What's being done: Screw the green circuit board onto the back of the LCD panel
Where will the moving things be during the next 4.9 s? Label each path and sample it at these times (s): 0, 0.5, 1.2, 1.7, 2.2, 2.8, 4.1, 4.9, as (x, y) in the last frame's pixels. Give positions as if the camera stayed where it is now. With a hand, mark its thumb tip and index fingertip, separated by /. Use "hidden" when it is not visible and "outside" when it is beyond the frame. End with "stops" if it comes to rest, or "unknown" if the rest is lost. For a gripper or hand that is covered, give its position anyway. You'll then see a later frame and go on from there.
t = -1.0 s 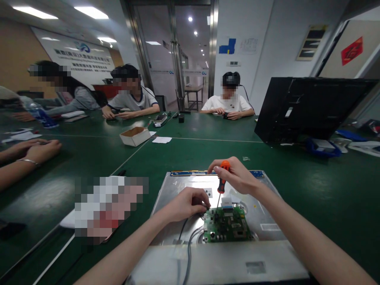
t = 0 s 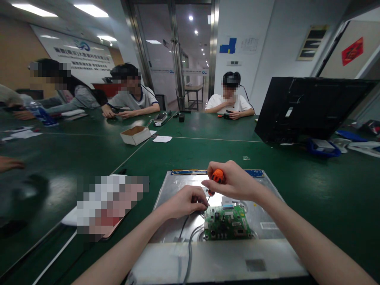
right hand: (203, 186)/(214, 184) (201, 184)/(204, 174) (203, 190)/(203, 183) (206, 189)/(204, 181) (207, 188)/(207, 182) (207, 190)/(207, 183) stops

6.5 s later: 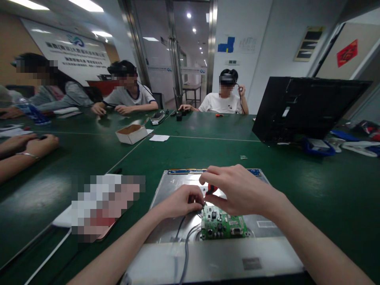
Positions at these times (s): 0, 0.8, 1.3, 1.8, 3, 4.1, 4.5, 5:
right hand: (209, 195)/(207, 192) (206, 192)/(204, 186) (207, 191)/(206, 187) (207, 190)/(205, 186) (209, 190)/(204, 184) (208, 188)/(206, 182) (210, 190)/(204, 185) (211, 192)/(204, 186)

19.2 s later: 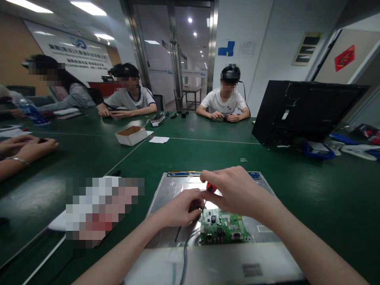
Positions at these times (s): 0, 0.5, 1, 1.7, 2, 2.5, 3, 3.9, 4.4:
left hand: (197, 211)/(203, 208) (198, 211)/(202, 209) (199, 211)/(203, 209) (201, 211)/(201, 210) (203, 211)/(203, 209) (205, 211)/(202, 210) (206, 211)/(204, 208) (203, 211)/(204, 208) (201, 211)/(203, 210)

